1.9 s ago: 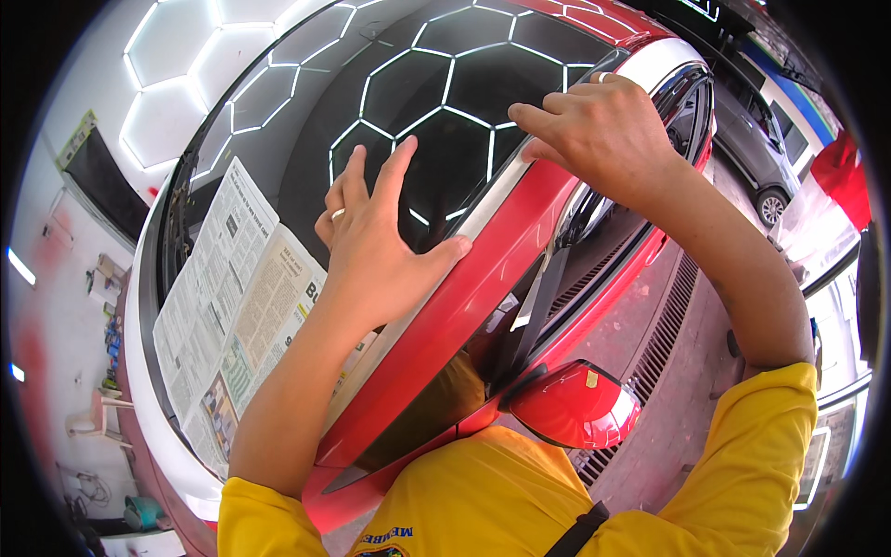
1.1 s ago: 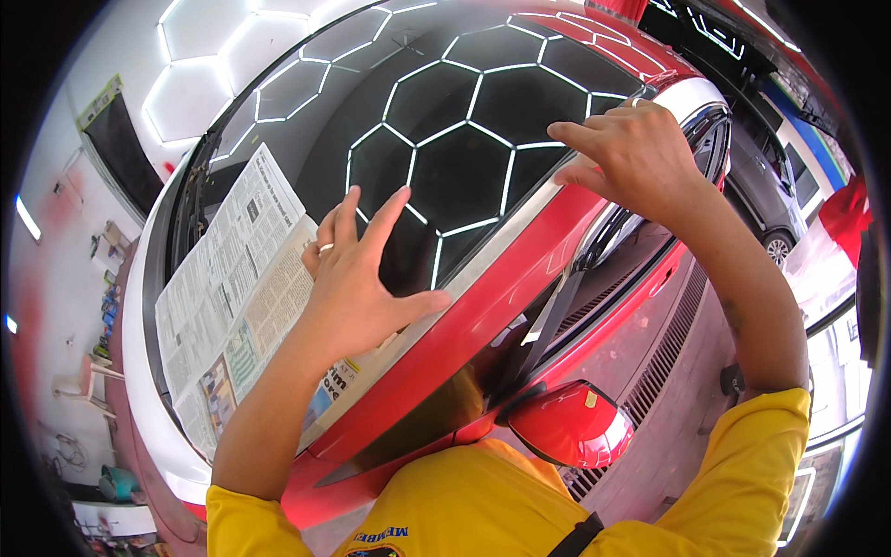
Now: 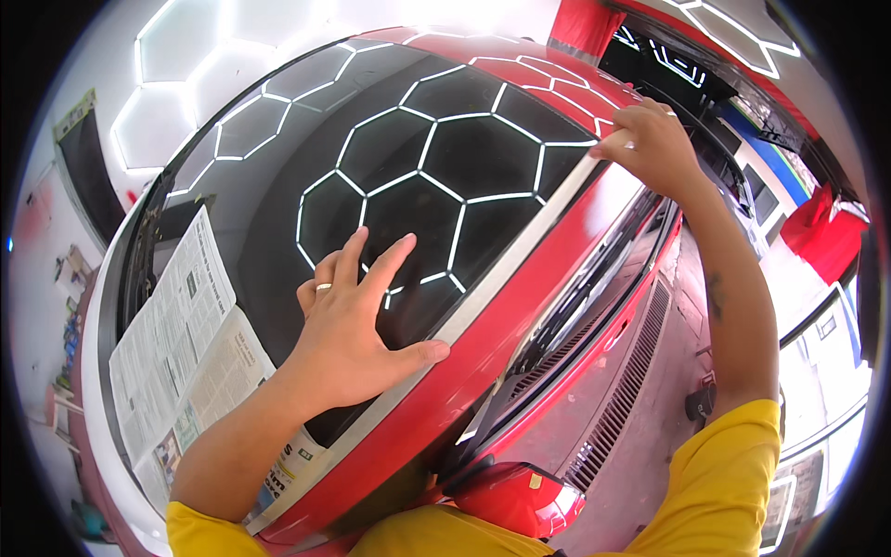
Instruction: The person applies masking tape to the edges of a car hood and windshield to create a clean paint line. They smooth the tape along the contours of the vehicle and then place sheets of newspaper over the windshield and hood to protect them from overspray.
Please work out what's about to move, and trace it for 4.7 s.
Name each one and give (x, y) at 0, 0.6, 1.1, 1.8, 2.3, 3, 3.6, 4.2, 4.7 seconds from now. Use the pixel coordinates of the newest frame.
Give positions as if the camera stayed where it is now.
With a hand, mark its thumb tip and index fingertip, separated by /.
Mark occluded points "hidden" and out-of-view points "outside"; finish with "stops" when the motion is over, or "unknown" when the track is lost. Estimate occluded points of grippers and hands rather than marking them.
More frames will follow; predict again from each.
roll of masking tape: (622, 142) (618, 149) (618, 153) (616, 150) (611, 148) (617, 152) (615, 154) stops
left hand: (435, 355)/(406, 243) (437, 355)/(412, 241) (453, 332)/(432, 221) (460, 314)/(444, 208) (469, 301)/(455, 196) (475, 299)/(457, 195) (491, 278)/(472, 178) (501, 267)/(480, 171) (515, 252)/(486, 164)

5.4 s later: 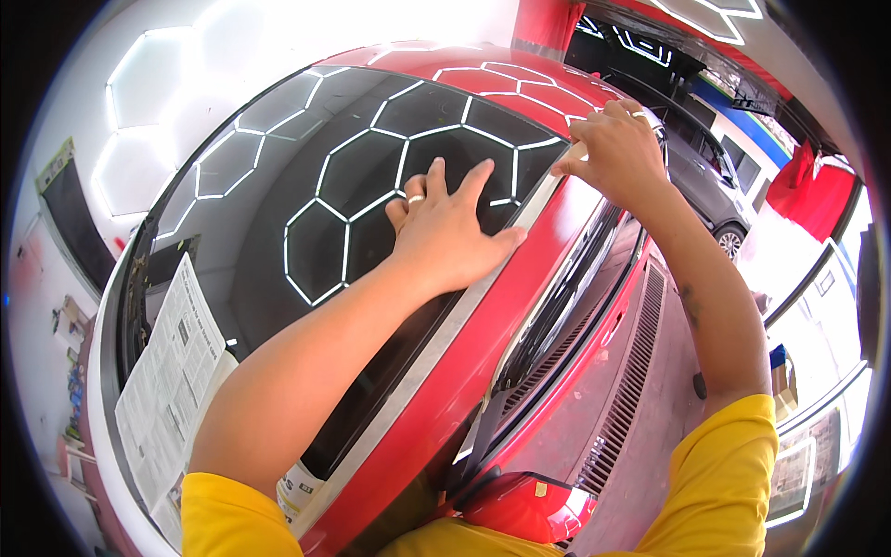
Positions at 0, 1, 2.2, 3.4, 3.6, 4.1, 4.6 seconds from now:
roll of masking tape: (579, 152) (556, 195) (582, 159) (578, 175) (580, 173) (573, 177) (571, 141)
left hand: (511, 239)/(479, 165) (412, 508)/(351, 439) unknown
right hand: (559, 168)/(580, 139) (581, 187)/(577, 160) (579, 153)/(581, 142) (580, 207)/(581, 175) (582, 207)/(582, 180) (588, 203)/(586, 186) (599, 145)/(578, 135)

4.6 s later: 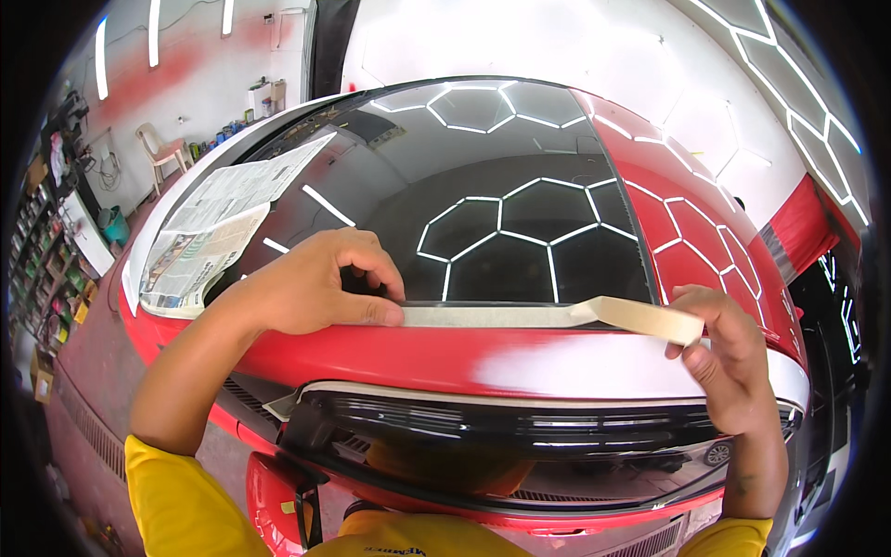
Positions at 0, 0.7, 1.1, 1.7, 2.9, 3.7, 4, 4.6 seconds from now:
roll of masking tape: (651, 320) (733, 297) (732, 317) (737, 325) (745, 323) (730, 331) stops
left hand: (395, 327)/(391, 304) (391, 343)/(377, 310) (394, 345)/(383, 311) (406, 343)/(390, 307) (421, 342)/(415, 298) (423, 342)/(419, 293) stops
right hand: (677, 356)/(672, 321) (722, 322)/(708, 294) (728, 330)/(704, 305) (728, 346)/(706, 314) (730, 347)/(712, 307) (721, 357)/(703, 316) stops

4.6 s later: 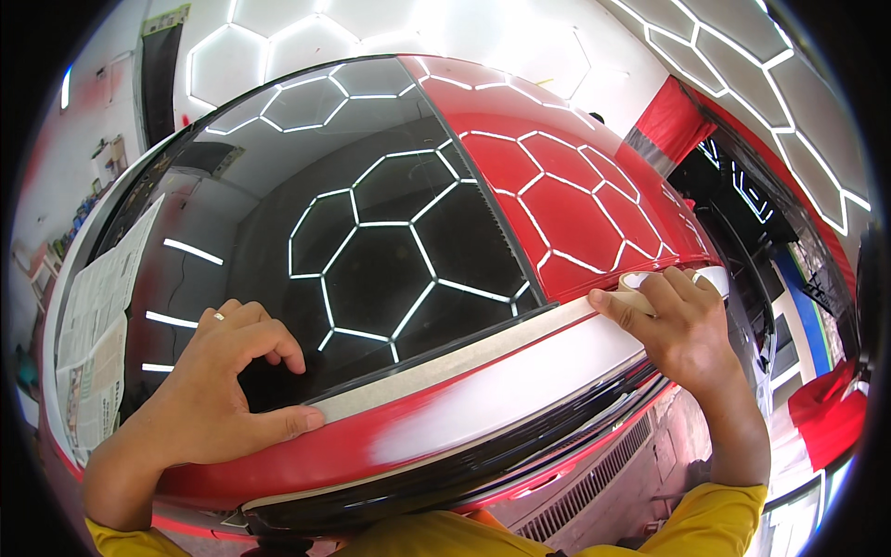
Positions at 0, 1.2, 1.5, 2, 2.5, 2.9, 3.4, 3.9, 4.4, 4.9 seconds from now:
left hand: (312, 424)/(284, 377) (352, 416)/(330, 361) (356, 416)/(332, 358) (368, 406)/(346, 352) (365, 406)/(345, 348) (379, 398)/(361, 339) (391, 395)/(375, 332) (386, 395)/(370, 325) (387, 392)/(368, 325) (400, 384)/(383, 318)
right hand: (628, 317)/(600, 286) (639, 296)/(610, 264) (635, 303)/(606, 276) (632, 310)/(602, 276) (630, 321)/(602, 284) (629, 321)/(601, 284) (629, 321)/(600, 284) (625, 324)/(598, 292) (623, 322)/(595, 288) (622, 322)/(590, 292)

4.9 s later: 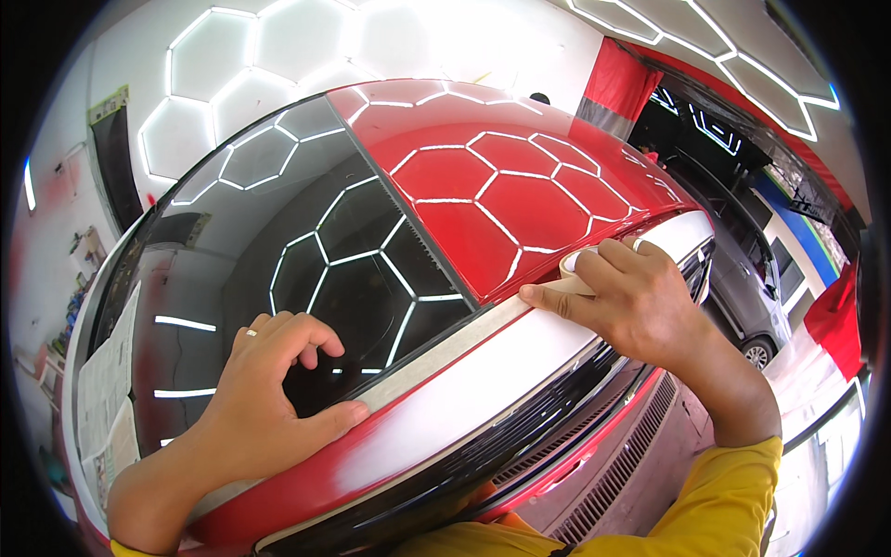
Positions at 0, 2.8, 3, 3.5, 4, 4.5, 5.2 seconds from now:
roll of masking tape: (578, 274) (706, 346) (670, 415) outside outside outside outside
left hand: (358, 416)/(329, 359) (403, 312)/(321, 270) (360, 485)/(278, 425) (216, 547)/(163, 527) (225, 546)/(166, 506) outside unknown
right hand: (577, 304)/(533, 284) (709, 349)/(717, 338) (679, 402)/(685, 392) (616, 554)/(624, 542) outside outside outside

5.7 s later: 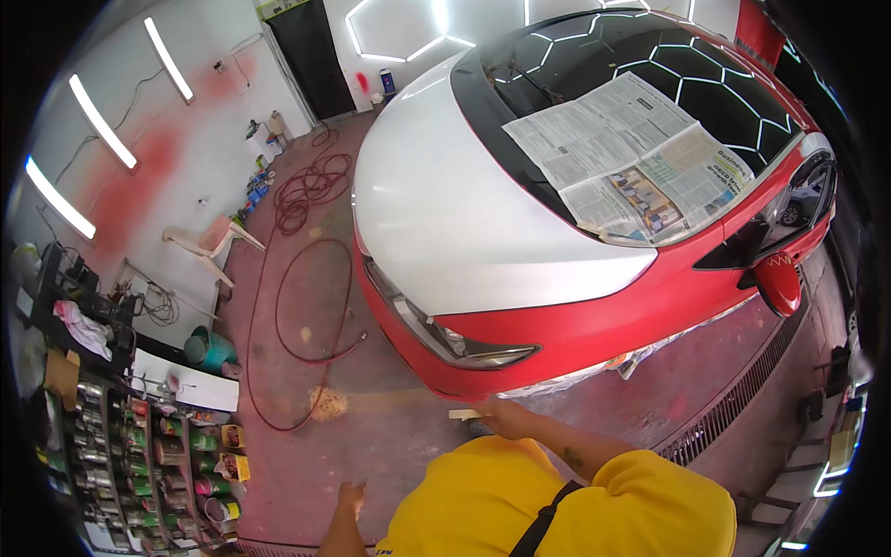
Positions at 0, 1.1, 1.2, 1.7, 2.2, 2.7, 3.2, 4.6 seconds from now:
roll of masking tape: (465, 414) hidden hidden (327, 252) (327, 158) (374, 88) (425, 50) (471, 31)
left hand: (365, 485)/(354, 482) (279, 266)/(282, 258) (269, 284)/(271, 281) (260, 230)/(260, 232) (318, 120)/(323, 120) (311, 146)/(309, 151) (426, 50)/(427, 52) (481, 33)/(484, 32)
right hand: (479, 424)/(472, 414) (358, 367)/(367, 377) (344, 336)/(351, 341) (316, 252)/(324, 256) (323, 156)/(331, 161) (370, 86)/(373, 91) (419, 51)/(421, 52) (471, 33)/(474, 28)

